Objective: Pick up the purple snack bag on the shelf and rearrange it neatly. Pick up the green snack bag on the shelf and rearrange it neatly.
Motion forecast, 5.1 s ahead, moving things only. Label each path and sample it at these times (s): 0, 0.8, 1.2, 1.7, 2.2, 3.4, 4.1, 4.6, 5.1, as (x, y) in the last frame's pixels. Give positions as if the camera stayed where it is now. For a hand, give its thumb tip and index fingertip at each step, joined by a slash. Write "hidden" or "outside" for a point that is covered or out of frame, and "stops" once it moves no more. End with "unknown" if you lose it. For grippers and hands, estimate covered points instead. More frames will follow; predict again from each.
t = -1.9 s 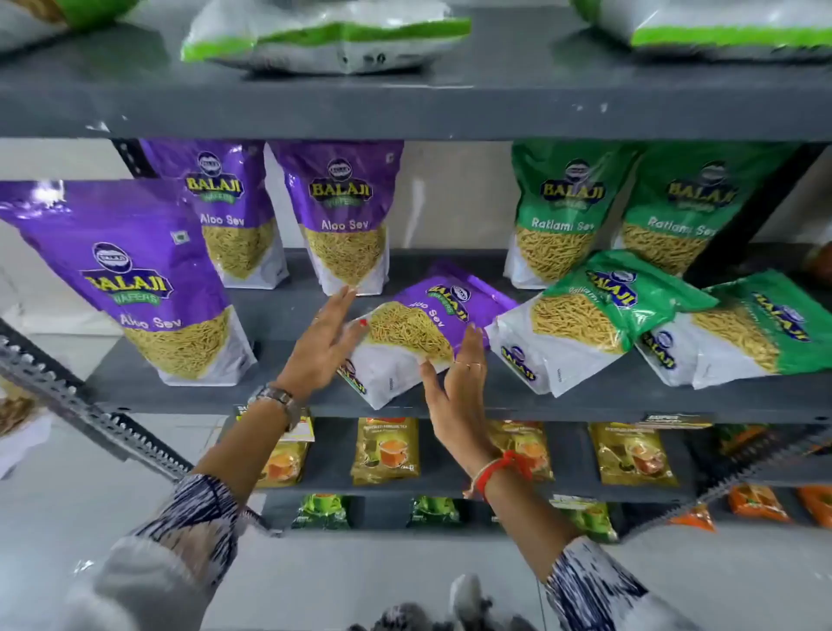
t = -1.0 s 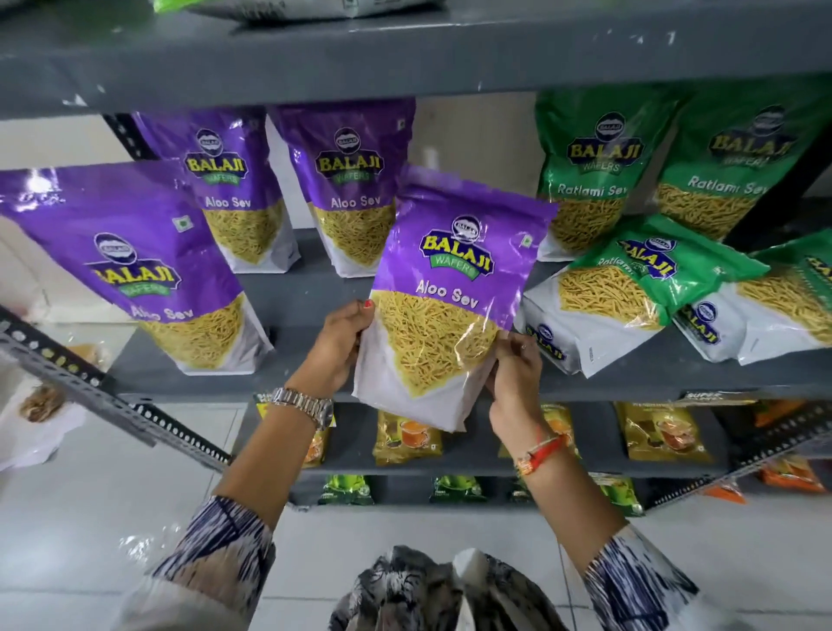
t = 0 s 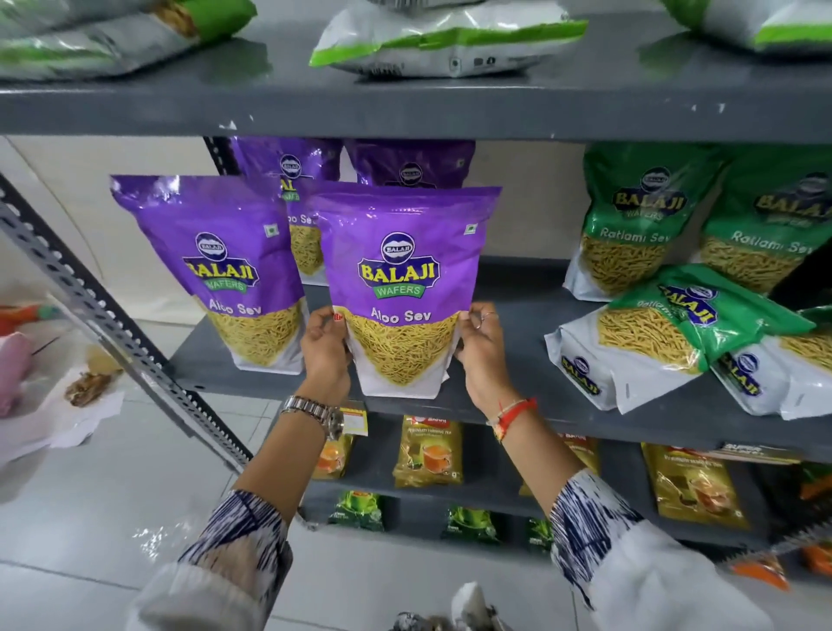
purple Balaji Aloo Sev bag: (400, 291) (379, 286) stops
green Balaji Ratlami Sev bag: (663, 333) (663, 333) (663, 333) (677, 342) (733, 331) (657, 297) (654, 291) stops
green Balaji Ratlami Sev bag: (786, 364) (786, 364) (786, 364) (786, 364) (786, 364) (786, 364) (792, 368) (807, 396) outside
left hand: (339, 320)/(343, 313) (390, 350)/(373, 340) (586, 294)/(581, 299) (618, 313)/(627, 321) (614, 332)/(642, 342) (574, 320)/(553, 301) (803, 311)/(779, 313) (803, 358)/(810, 365) (775, 391)/(808, 396)
right hand: (461, 311)/(455, 311) (513, 323)/(516, 303) (687, 356)/(699, 370) (720, 380)/(711, 384) (797, 372)/(782, 368) (726, 326)/(724, 312) outside outside outside

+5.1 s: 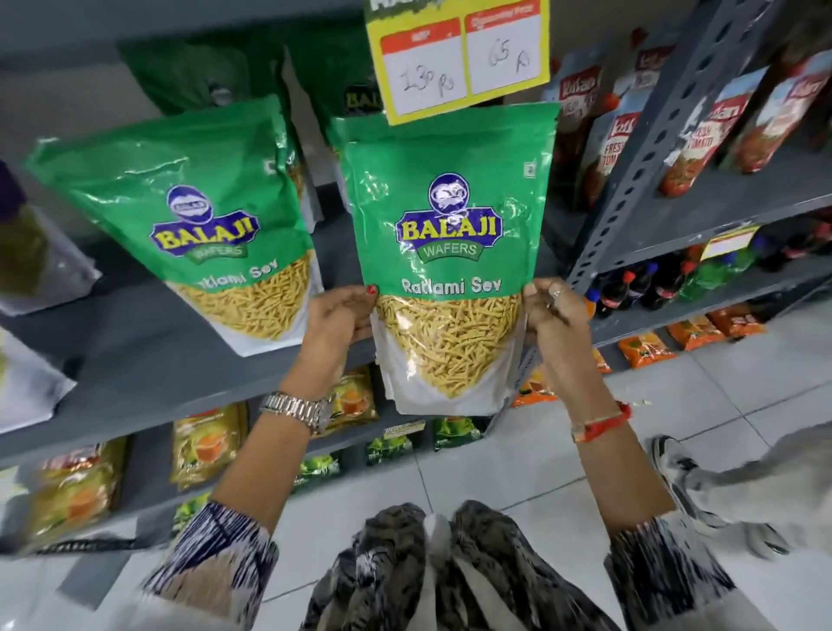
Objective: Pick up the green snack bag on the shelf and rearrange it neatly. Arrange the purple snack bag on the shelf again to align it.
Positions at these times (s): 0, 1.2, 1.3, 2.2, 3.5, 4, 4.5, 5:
purple Balaji Aloo Sev bag: (23, 380) (23, 380) (23, 380) (23, 380) (23, 380) outside outside outside
green Balaji Ratlami Sev bag: (214, 241) (214, 241) (214, 241) (221, 243) (299, 238) stops
green Balaji Ratlami Sev bag: (450, 260) (426, 210) (428, 210) (444, 204) (444, 204) (444, 204) (444, 204) hidden
left hand: (366, 302)/(378, 301) (388, 245)/(392, 233) (388, 245)/(394, 234) (163, 305)/(145, 299) outside outside outside outside
right hand: (523, 288)/(517, 290) (484, 207)/(462, 206) (487, 208)/(464, 205) (307, 296)/(319, 273) (135, 367)/(151, 349) outside outside/(37, 358) outside

